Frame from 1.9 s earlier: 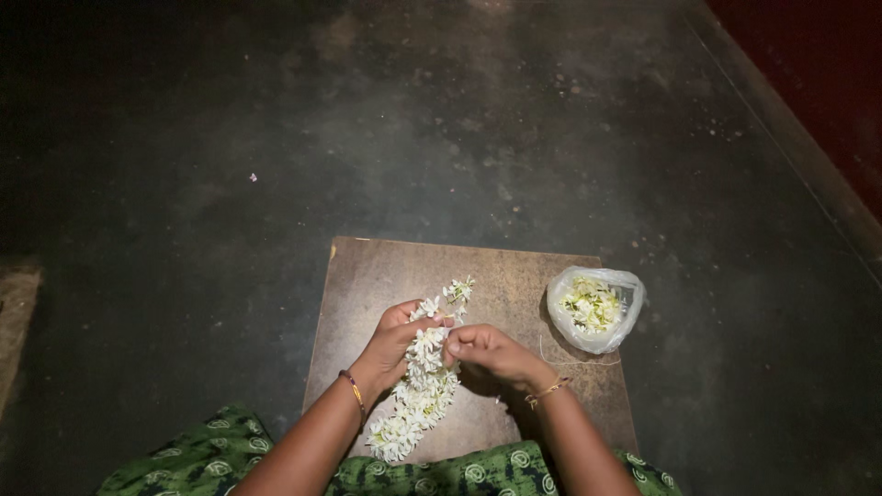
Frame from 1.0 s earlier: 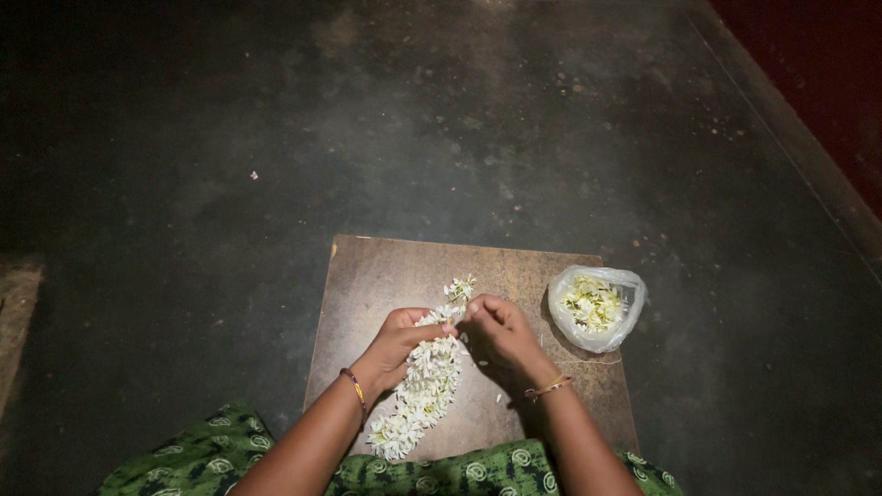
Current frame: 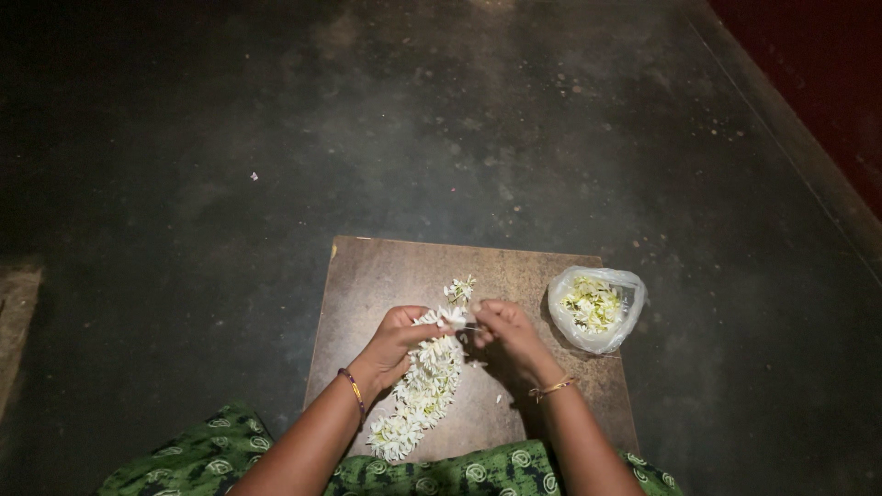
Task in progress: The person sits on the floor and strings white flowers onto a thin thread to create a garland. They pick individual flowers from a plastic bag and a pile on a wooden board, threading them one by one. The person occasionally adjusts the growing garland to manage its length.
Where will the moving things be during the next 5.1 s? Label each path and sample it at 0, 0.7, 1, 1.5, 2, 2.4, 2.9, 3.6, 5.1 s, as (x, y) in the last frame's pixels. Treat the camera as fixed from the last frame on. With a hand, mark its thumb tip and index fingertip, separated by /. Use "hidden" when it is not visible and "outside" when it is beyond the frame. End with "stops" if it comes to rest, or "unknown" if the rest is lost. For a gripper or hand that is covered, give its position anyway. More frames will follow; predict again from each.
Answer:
thin white thread: (467, 327) (464, 321) (464, 319) (466, 322) (477, 315) (486, 327) hidden hidden hidden
small white flower sprig: hidden hidden hidden hidden hidden hidden hidden (467, 297) (462, 332)
left hand: (447, 330)/(449, 323) (448, 331)/(451, 331) (451, 336)/(448, 329) (452, 334)/(455, 326) (448, 334)/(450, 330) (448, 348)/(454, 342) (448, 335)/(453, 332) (448, 330)/(448, 325) (447, 329)/(437, 338)
right hand: (474, 306)/(482, 330) (481, 305)/(473, 311) (479, 309)/(469, 314) (486, 302)/(476, 302) (507, 291)/(499, 297) (519, 292)/(518, 303) (482, 317)/(468, 295) (477, 317)/(476, 308) (465, 312)/(460, 306)

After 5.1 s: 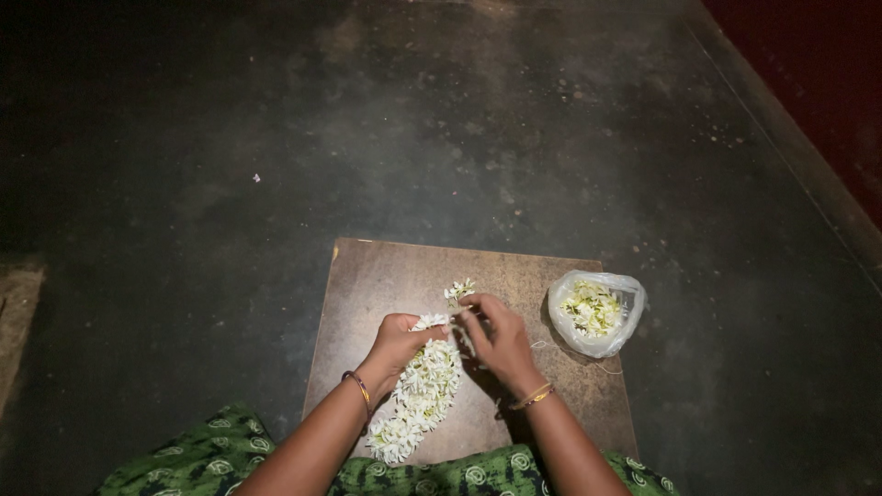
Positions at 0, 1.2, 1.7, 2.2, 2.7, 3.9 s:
left hand: (448, 331)/(437, 340) (445, 323)/(443, 326) (443, 324)/(439, 330) (442, 324)/(445, 323) (443, 328)/(445, 328) (449, 339)/(455, 338)
right hand: (466, 315)/(460, 308) (459, 319)/(454, 313) (453, 327)/(452, 321) (463, 315)/(449, 317) (470, 323)/(467, 339) (457, 330)/(453, 340)

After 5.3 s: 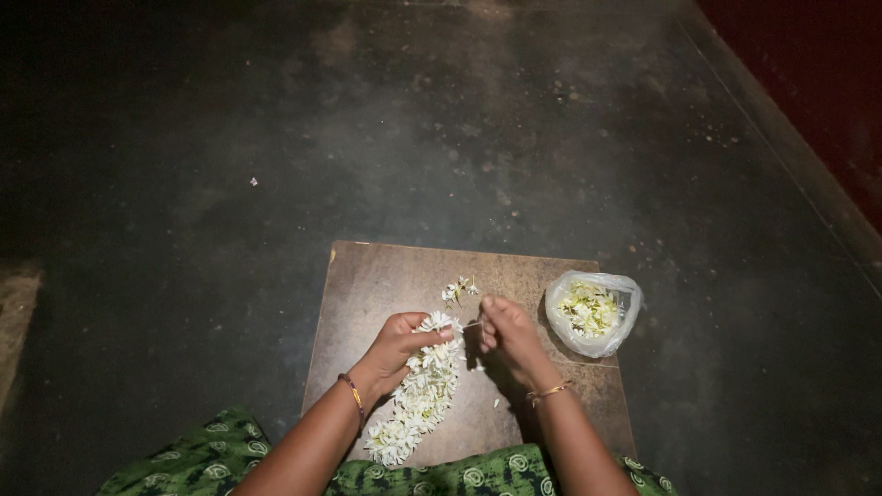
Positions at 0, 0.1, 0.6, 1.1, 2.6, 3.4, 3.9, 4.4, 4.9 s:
small white flower sprig: hidden hidden hidden hidden hidden (475, 317) (485, 297) (448, 304) (437, 313)
right hand: (485, 300)/(486, 322) (495, 298)/(487, 313) (478, 309)/(467, 316) (478, 306)/(469, 313) (488, 311)/(478, 285) (482, 320)/(484, 318) (495, 305)/(499, 285) (467, 318)/(469, 307) (453, 330)/(455, 321)

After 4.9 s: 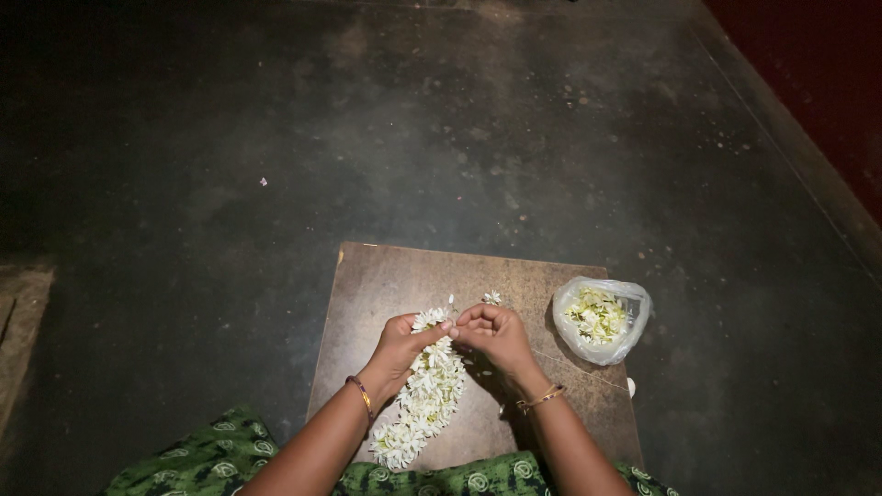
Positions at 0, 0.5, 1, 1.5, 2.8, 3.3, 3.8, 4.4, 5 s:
thin white thread: hidden hidden hidden hidden hidden (459, 333) (450, 345) (458, 332) (471, 317)
small white flower sprig: hidden hidden (470, 323) (466, 331) (469, 354) (451, 341) hidden hidden hidden
right hand: (457, 331)/(459, 322) (455, 336)/(459, 328) (484, 316)/(481, 308) (472, 329)/(470, 323) (459, 321)/(452, 326) (472, 326)/(468, 336) (450, 349)/(452, 364) (460, 328)/(458, 335) (510, 292)/(501, 301)

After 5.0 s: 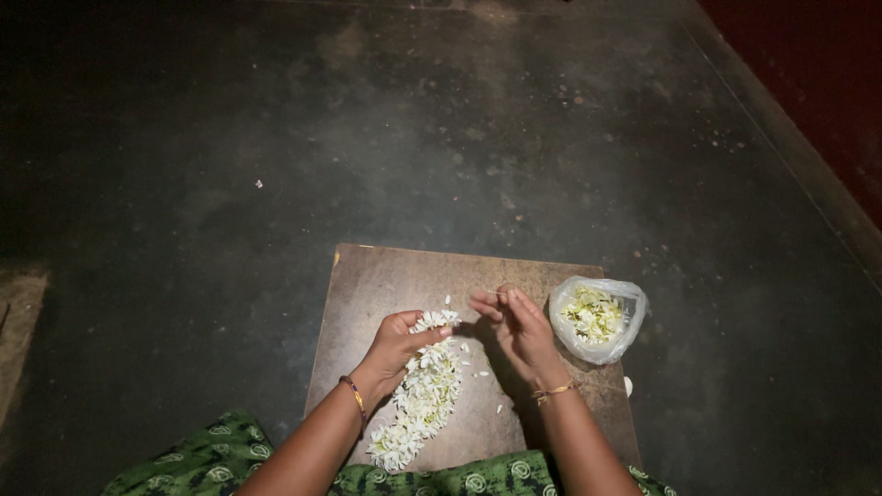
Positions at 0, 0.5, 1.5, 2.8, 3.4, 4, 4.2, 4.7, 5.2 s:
small white flower sprig: (488, 297) (488, 297) (488, 297) (484, 294) (473, 300) (441, 321) hidden hidden hidden
right hand: (509, 292)/(499, 301) (486, 298)/(484, 317) (485, 306)/(474, 308) (483, 321)/(479, 305) (479, 314)/(479, 303) (453, 336)/(448, 324) (451, 336)/(452, 322) (468, 318)/(475, 317) (489, 316)/(492, 305)

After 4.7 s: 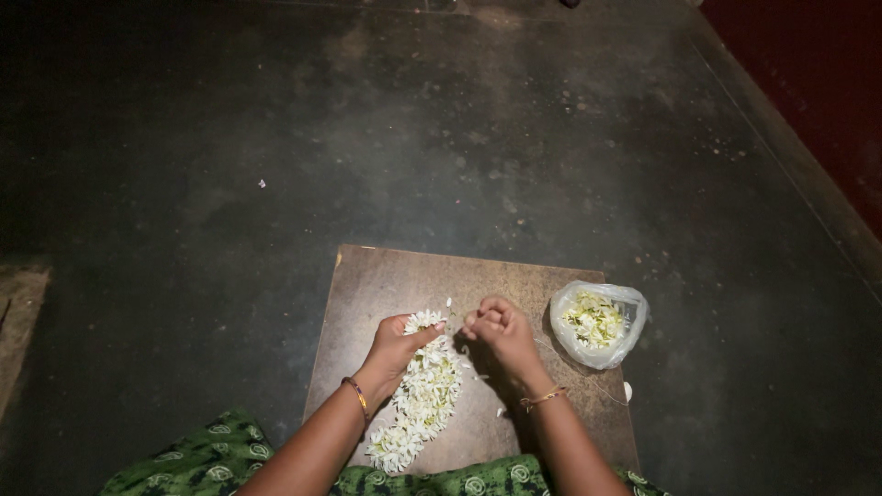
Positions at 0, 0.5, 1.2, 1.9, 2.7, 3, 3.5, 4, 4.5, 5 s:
small white flower sprig: hidden (481, 319) (472, 325) (465, 357) (452, 344) hidden hidden hidden hidden hidden
right hand: (470, 321)/(477, 320) (490, 318)/(494, 308) (476, 312)/(470, 314) (452, 331)/(450, 324) (470, 334)/(469, 350) (480, 321)/(480, 340) (452, 357)/(450, 367) (463, 330)/(460, 341) (469, 319)/(463, 328) (503, 297)/(498, 312)

